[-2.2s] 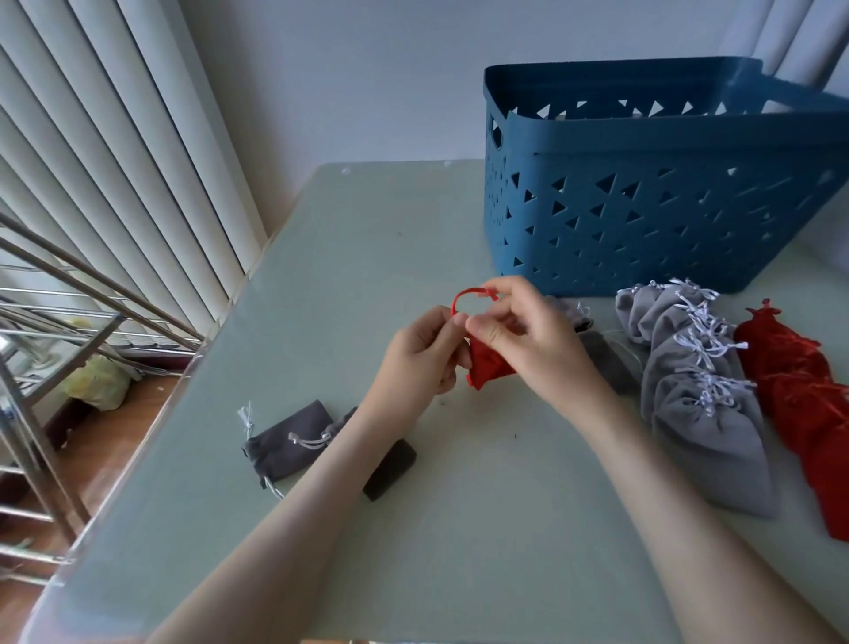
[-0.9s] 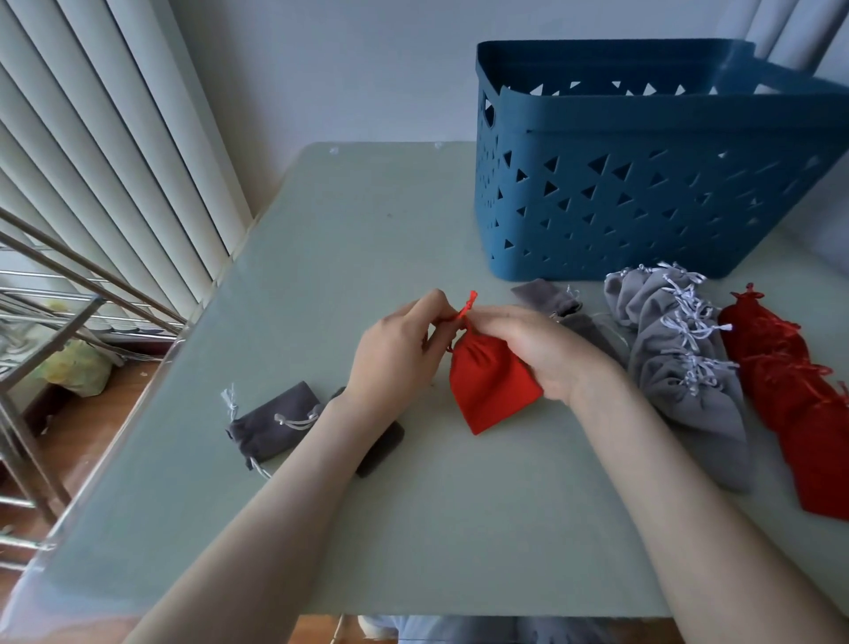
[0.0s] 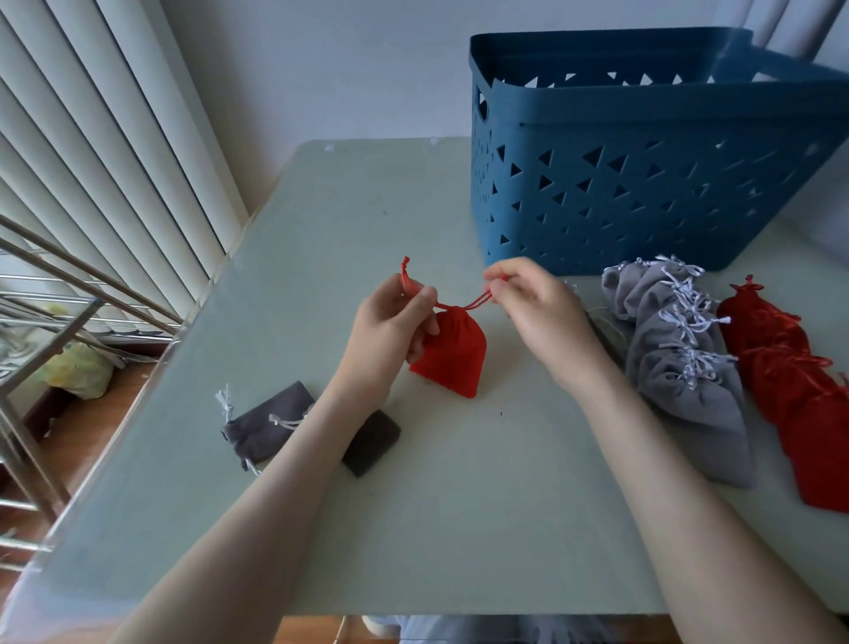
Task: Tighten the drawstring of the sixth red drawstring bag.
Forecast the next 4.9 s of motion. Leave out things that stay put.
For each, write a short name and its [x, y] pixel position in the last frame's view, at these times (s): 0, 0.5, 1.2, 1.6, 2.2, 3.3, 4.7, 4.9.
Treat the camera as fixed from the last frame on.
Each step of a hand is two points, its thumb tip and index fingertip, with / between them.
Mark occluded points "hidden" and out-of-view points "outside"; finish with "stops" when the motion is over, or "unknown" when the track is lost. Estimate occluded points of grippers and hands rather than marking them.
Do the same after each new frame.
red drawstring bag: [452, 352] [427, 376] [444, 378] [463, 371] [455, 359] [452, 380] [481, 388] [468, 370]
left hand: [428, 291]/[425, 306] [435, 290]/[430, 278] [444, 298]/[447, 316] [445, 300]/[454, 323] [439, 298]/[450, 311] [448, 310]/[448, 315] [432, 288]/[437, 288] [443, 301]/[451, 312]
right hand: [491, 281]/[479, 280] [440, 325]/[441, 331] [445, 311]/[432, 296] [449, 303]/[459, 306] [443, 305]/[421, 310] [467, 298]/[457, 314] [447, 313]/[443, 325] [458, 301]/[456, 301]

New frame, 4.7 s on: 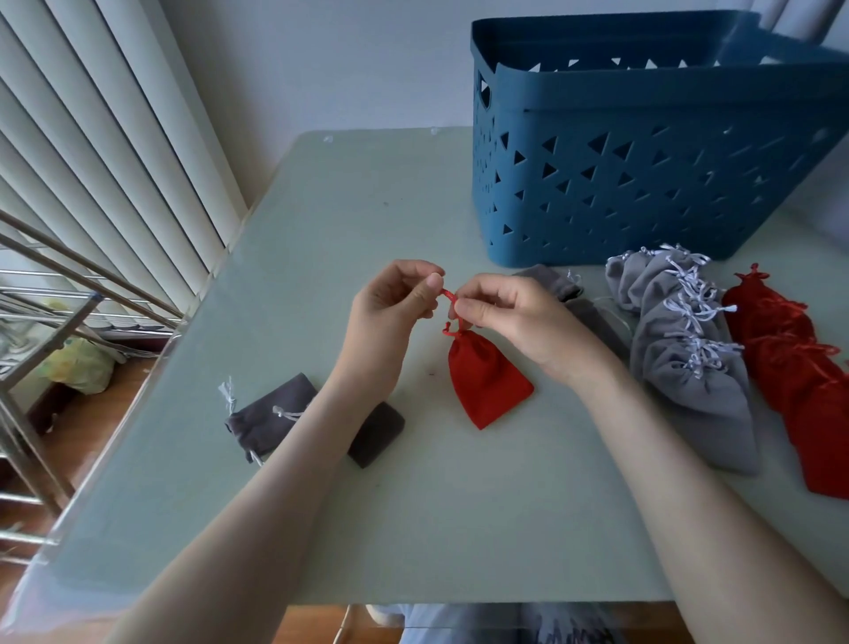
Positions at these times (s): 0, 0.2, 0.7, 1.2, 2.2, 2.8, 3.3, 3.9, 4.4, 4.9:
red drawstring bag: [486, 378] [472, 360] [480, 364] [467, 350] [470, 345] [447, 383] [444, 373] [454, 374] stops
left hand: [436, 278]/[441, 279] [447, 291]/[455, 302] [474, 307]/[474, 314] [443, 288]/[455, 300] [437, 281]/[448, 292] [463, 309]/[470, 300] [450, 303]/[465, 311] [454, 302]/[461, 313] stops
right hand: [451, 304]/[447, 315] [462, 291]/[460, 291] [449, 281]/[457, 291] [453, 280]/[443, 297] [467, 307]/[465, 319] [486, 296]/[490, 314] [460, 310]/[451, 294] [448, 308]/[453, 297] [453, 298]/[460, 294] [458, 297]/[468, 285]

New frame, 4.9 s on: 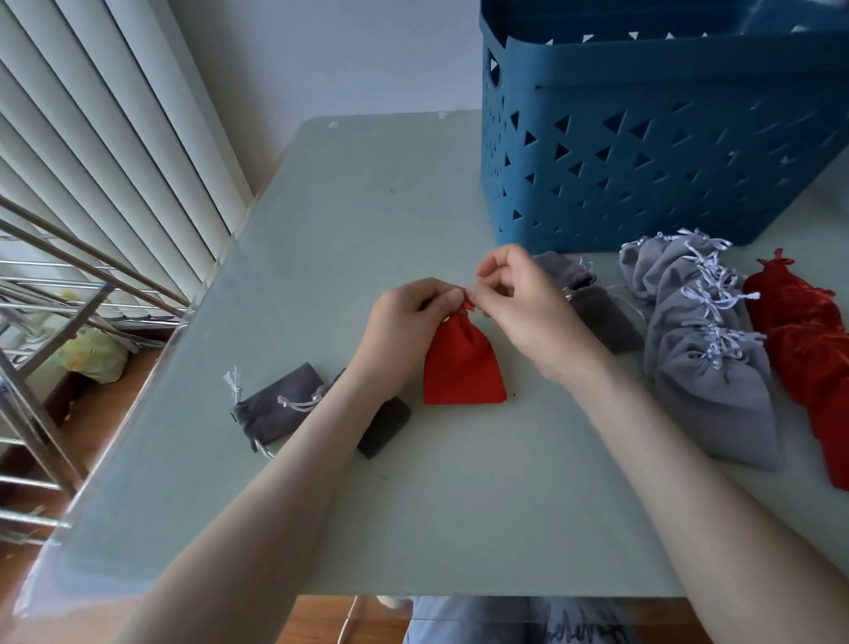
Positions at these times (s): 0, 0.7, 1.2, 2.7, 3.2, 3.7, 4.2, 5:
red drawstring bag: [462, 363] [457, 353] [466, 360] [471, 356] [473, 358] [467, 348] [456, 337] [610, 383]
left hand: [457, 292]/[471, 307] [452, 279]/[461, 288] [460, 288]/[469, 298] [452, 295]/[456, 297] [450, 294]/[453, 300] [448, 285]/[451, 289] [416, 287]/[425, 291] [538, 287]/[524, 360]
right hand: [465, 285]/[476, 272] [450, 289]/[456, 299] [460, 297]/[459, 302] [475, 288]/[464, 288] [470, 286]/[458, 277] [466, 277]/[468, 284] [466, 280]/[466, 287] [603, 352]/[567, 338]

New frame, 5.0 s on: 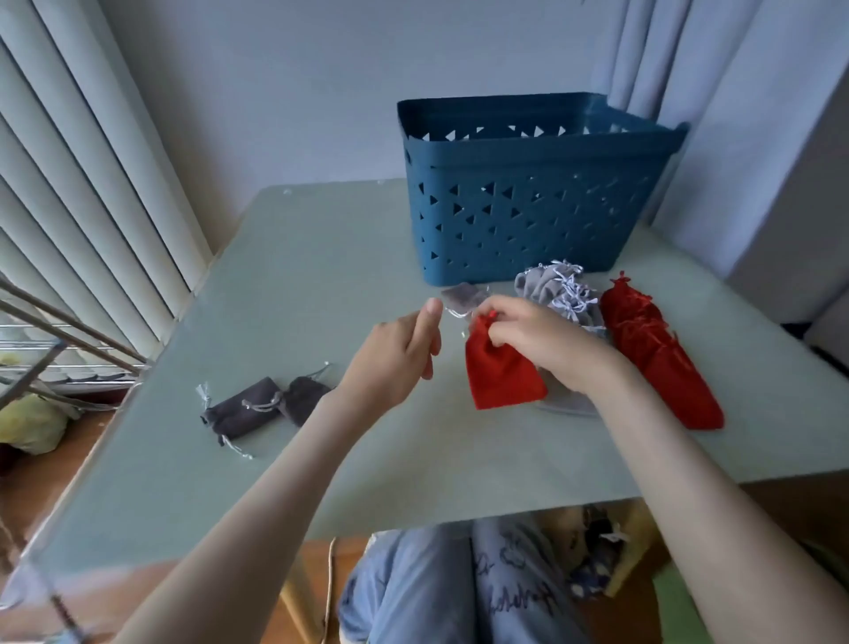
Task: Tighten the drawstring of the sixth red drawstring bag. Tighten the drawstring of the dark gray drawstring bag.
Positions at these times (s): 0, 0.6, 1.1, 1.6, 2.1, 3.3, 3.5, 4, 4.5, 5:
red drawstring bag: [500, 367] [654, 375] [687, 387] stops
dark gray drawstring bag: [308, 401] [308, 401] [308, 401] [337, 414] [368, 354] [380, 347] [391, 363] [439, 394] [437, 399] [426, 394]
left hand: [436, 296]/[435, 353] [613, 392]/[609, 379] [567, 373]/[572, 372] [336, 369]/[311, 374] [365, 337]/[370, 339] [339, 294]/[358, 309] [361, 299]/[372, 320] [421, 361]/[413, 369] [417, 346]/[411, 385] [413, 335]/[419, 364]
right hand: [488, 340]/[464, 334] [658, 393]/[657, 339] [593, 362]/[597, 310] [390, 369]/[390, 343] [376, 333]/[363, 327] [427, 304]/[437, 333] [424, 304]/[428, 316] [395, 336]/[392, 331] [401, 325]/[396, 319] [397, 324]/[384, 325]

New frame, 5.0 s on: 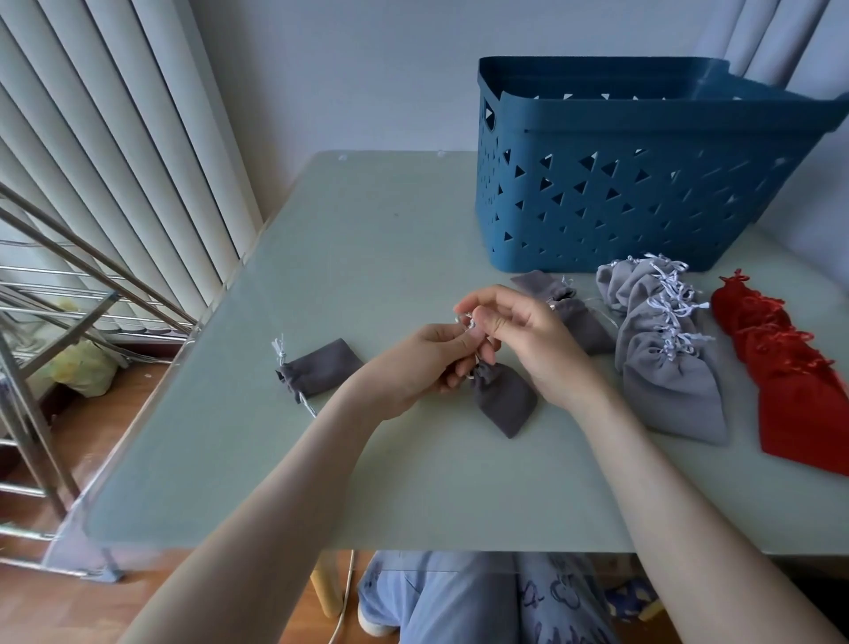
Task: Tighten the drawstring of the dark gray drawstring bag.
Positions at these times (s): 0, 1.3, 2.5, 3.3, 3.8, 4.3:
dark gray drawstring bag: [504, 397] [495, 369] [493, 367] [489, 368] [486, 370] [494, 369]
left hand: [486, 326]/[492, 360] [464, 313]/[477, 329] [464, 313]/[471, 328] [463, 315]/[463, 339] [462, 313]/[461, 317] [462, 314]/[464, 332]
right hand: [470, 312]/[455, 311] [470, 302]/[470, 317] [474, 310]/[470, 308] [479, 318]/[472, 328] [476, 317]/[468, 318] [476, 317]/[472, 328]

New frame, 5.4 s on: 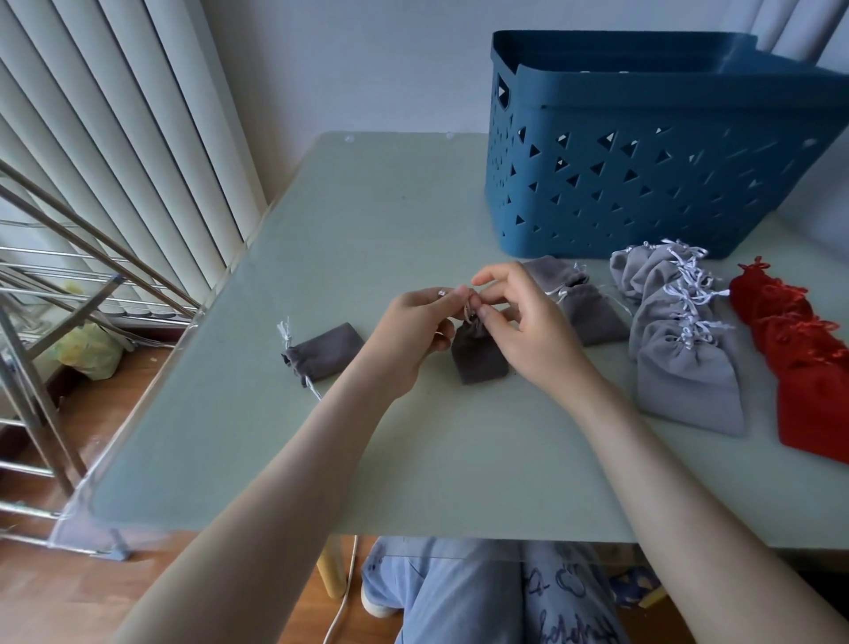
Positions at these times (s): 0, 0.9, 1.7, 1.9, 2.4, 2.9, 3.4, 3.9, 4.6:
dark gray drawstring bag: [479, 353] [480, 348] [493, 316] [486, 317] [491, 318] [478, 329] [494, 343] [480, 353] [494, 346]
left hand: [466, 291]/[477, 309] [459, 291]/[472, 306] [444, 278]/[451, 308] [445, 276]/[454, 308] [463, 288]/[469, 296] [458, 275]/[464, 279] [473, 290]/[470, 292] [476, 292]/[471, 301] [464, 298]/[470, 305]
right hand: [474, 302]/[472, 286] [468, 307]/[472, 301] [543, 266]/[531, 273] [544, 265]/[531, 271] [520, 289]/[510, 276] [472, 306]/[465, 298] [492, 283]/[480, 290] [467, 310]/[465, 299] [479, 296]/[477, 297]

